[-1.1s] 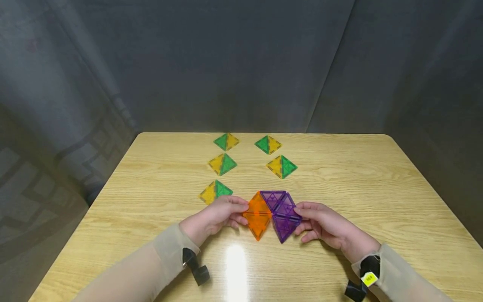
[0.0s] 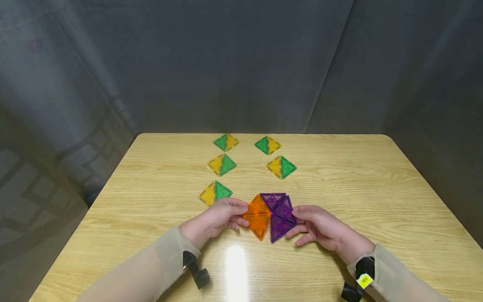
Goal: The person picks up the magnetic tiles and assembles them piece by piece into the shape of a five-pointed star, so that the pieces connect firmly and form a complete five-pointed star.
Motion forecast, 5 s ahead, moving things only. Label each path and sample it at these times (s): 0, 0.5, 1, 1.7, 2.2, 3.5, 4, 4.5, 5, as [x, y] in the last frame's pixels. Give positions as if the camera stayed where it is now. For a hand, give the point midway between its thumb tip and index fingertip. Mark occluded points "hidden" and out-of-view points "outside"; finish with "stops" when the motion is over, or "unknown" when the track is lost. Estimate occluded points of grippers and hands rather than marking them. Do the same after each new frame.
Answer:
orange and purple magnetic tile assembly: [271, 215] [270, 215] [270, 215] [266, 215] [267, 217] [258, 223] stops
left hand: [252, 211] [252, 213] [251, 214] [249, 211] [250, 213] [196, 183] [187, 189] stops
right hand: [294, 218] [289, 217] [291, 220] [293, 232] [295, 237] [281, 191] [247, 185] [240, 187] [240, 185]

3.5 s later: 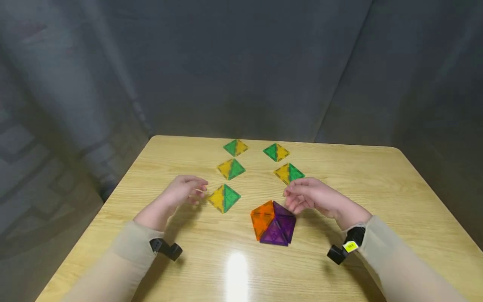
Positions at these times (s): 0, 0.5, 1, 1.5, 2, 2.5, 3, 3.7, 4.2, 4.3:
yellow and green magnetic tile pair: [224, 198] [224, 198] [224, 198] [224, 198] [224, 198] [225, 198] [227, 205] [225, 203] [231, 195] [236, 194]
left hand: [206, 185] [197, 190] [197, 190] [198, 189] [199, 189] [201, 190] [205, 193] [205, 196] [218, 195] [223, 196]
right hand: [288, 196] [255, 188] [249, 190] [248, 188] [249, 189] [248, 191] [240, 193] [230, 195] [235, 187] [240, 186]

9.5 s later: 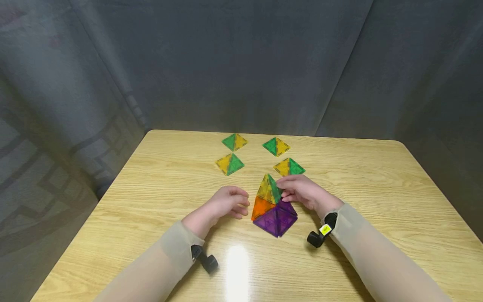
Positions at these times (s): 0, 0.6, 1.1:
left hand: [250, 200] [243, 199] [210, 152]
right hand: [281, 185] [295, 188] [269, 154]

